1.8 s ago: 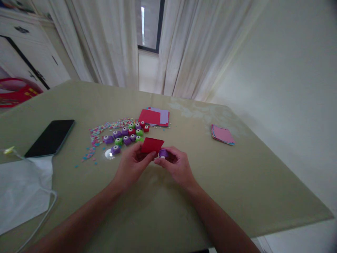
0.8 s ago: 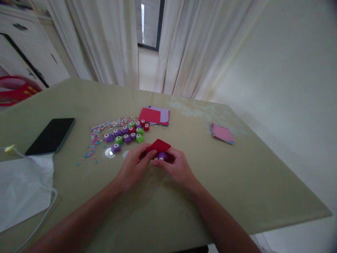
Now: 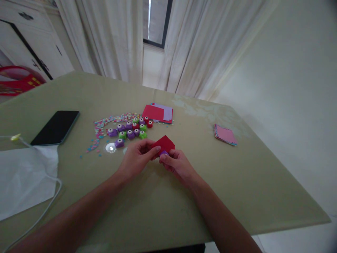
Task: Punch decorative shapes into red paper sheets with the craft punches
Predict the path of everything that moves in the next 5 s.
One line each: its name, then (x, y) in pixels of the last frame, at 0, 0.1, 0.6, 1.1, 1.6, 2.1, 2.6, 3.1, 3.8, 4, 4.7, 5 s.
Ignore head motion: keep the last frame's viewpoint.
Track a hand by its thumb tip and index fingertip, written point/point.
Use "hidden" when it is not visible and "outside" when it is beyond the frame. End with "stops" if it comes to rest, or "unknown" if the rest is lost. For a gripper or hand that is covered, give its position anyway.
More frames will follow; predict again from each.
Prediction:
small red paper sheet: (164, 145) (164, 146) (164, 146) (165, 145) (164, 146) (165, 144) (150, 134) (169, 165) (154, 141) (153, 138) (154, 138) (156, 139)
green craft punch: (143, 135) (143, 135) (143, 135) (143, 135) (143, 135) (143, 135) (143, 135) (143, 135) (172, 140) (167, 144) stops
left hand: (164, 148)/(160, 148) (163, 148)/(160, 148) (165, 149)/(160, 149) (164, 149)/(163, 151) (171, 164)/(167, 160) (166, 152)/(166, 151) (150, 135)/(150, 139) (163, 166)/(168, 166) (154, 141)/(154, 135) (156, 141)/(153, 136) (158, 143)/(155, 139) (159, 144)/(158, 140)
right hand: (159, 155)/(160, 160) (159, 157)/(160, 161) (157, 156)/(156, 161) (155, 158)/(158, 161) (156, 157)/(159, 162) (155, 158)/(159, 160) (156, 161)/(155, 155) (145, 143)/(145, 135) (170, 142)/(168, 135) (165, 145)/(164, 138) (163, 148)/(163, 142) (162, 149)/(162, 143)

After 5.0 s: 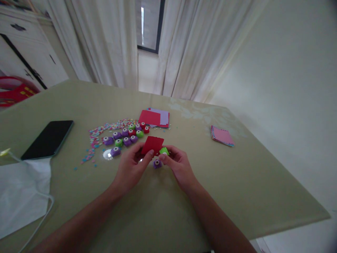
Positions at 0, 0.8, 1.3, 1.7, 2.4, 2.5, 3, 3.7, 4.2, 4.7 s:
small red paper sheet: (152, 145) (158, 149) (159, 150) (160, 150) (158, 151) stops
green craft punch: (164, 152) (163, 155) stops
left hand: (156, 151)/(154, 146) (159, 155)/(157, 145) (159, 156)/(160, 149) (159, 157)/(158, 147) (160, 159)/(161, 154) (160, 159)/(161, 153) (159, 158)/(161, 153) (164, 159)/(163, 155) (164, 161)/(164, 156) (164, 161)/(162, 154)
right hand: (159, 156)/(159, 150) (159, 156)/(156, 157) (157, 156)/(156, 160) (156, 157)/(156, 163) (157, 154)/(156, 164) (157, 154)/(155, 164) (156, 155)/(156, 166) (154, 159)/(155, 164) (153, 161)/(151, 160) (153, 160)/(152, 160)

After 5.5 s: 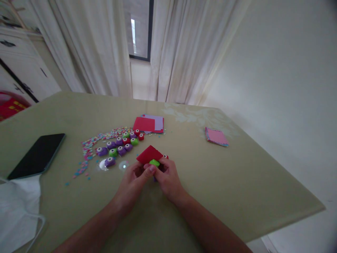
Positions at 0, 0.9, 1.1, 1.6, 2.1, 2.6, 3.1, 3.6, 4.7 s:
left hand: (156, 166)/(157, 162) (156, 168)/(157, 156) (155, 166)/(157, 156) (149, 157)/(155, 159) (152, 159)/(153, 169) (152, 162)/(154, 169) (152, 163)/(152, 173) (152, 160)/(156, 164) (156, 165)/(159, 159)
right hand: (145, 166)/(144, 168) (144, 168)/(144, 166) (144, 167)/(145, 164) (147, 164)/(149, 158) (147, 164)/(151, 169) (148, 164)/(149, 167) (151, 162)/(151, 168) (148, 164)/(149, 170) (145, 166)/(144, 170)

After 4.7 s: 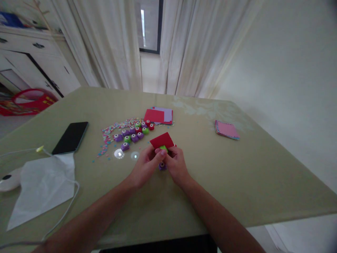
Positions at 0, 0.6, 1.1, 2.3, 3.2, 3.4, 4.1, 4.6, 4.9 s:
small red paper sheet: (162, 142) (161, 141) (153, 136) (158, 135) (150, 132) (154, 134) (158, 135) stops
left hand: (166, 149)/(169, 146) (158, 142)/(162, 147) (150, 136)/(155, 141) (159, 142)/(154, 139) (153, 137)/(156, 139) (153, 139)/(156, 141) (159, 142)/(157, 141) stops
right hand: (156, 149)/(155, 154) (158, 148)/(159, 155) (166, 142)/(163, 142) (158, 151)/(161, 144) (155, 154)/(158, 140) (155, 154)/(161, 138) (156, 153)/(162, 141) stops

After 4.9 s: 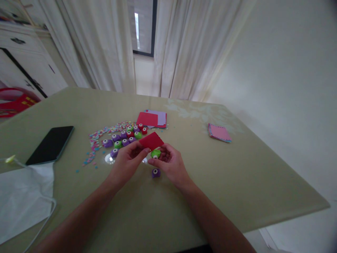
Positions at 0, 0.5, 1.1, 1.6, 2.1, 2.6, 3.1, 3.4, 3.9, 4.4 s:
small red paper sheet: (151, 141) (155, 144) (155, 146) (154, 150) (154, 151) (154, 151) (153, 148) stops
left hand: (152, 149)/(150, 149) (155, 152)/(154, 150) (157, 155)/(155, 150) (154, 158)/(154, 155) (151, 151)/(150, 156) (152, 150)/(152, 156) (160, 159)/(161, 152) stops
right hand: (147, 162)/(155, 149) (153, 154)/(155, 147) (153, 154)/(154, 155) (148, 159)/(150, 157) (149, 158)/(150, 162) (149, 156)/(149, 162) (147, 159)/(147, 159) (147, 158)/(146, 159) (147, 156)/(146, 157) (148, 158)/(148, 156)

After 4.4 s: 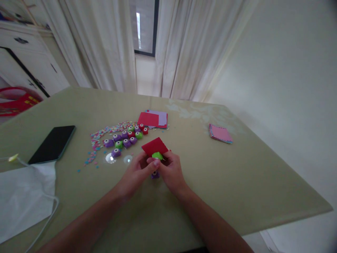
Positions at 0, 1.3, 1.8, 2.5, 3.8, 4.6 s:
small red paper sheet: (155, 148) (152, 147) (155, 146) (156, 146) hidden (149, 143)
green craft punch: (157, 157) hidden (171, 145) stops
purple craft punch: (127, 143) (127, 143) (127, 143) (127, 143) (127, 143) (174, 143)
left hand: (159, 160)/(161, 152) (151, 148)/(151, 140) (154, 157)/(148, 136) (154, 153)/(152, 143) unknown
right hand: (148, 159)/(148, 157) (157, 152)/(159, 156) (162, 149)/(162, 154) (159, 149)/(160, 153) (125, 144)/(124, 141) (170, 145)/(169, 136)

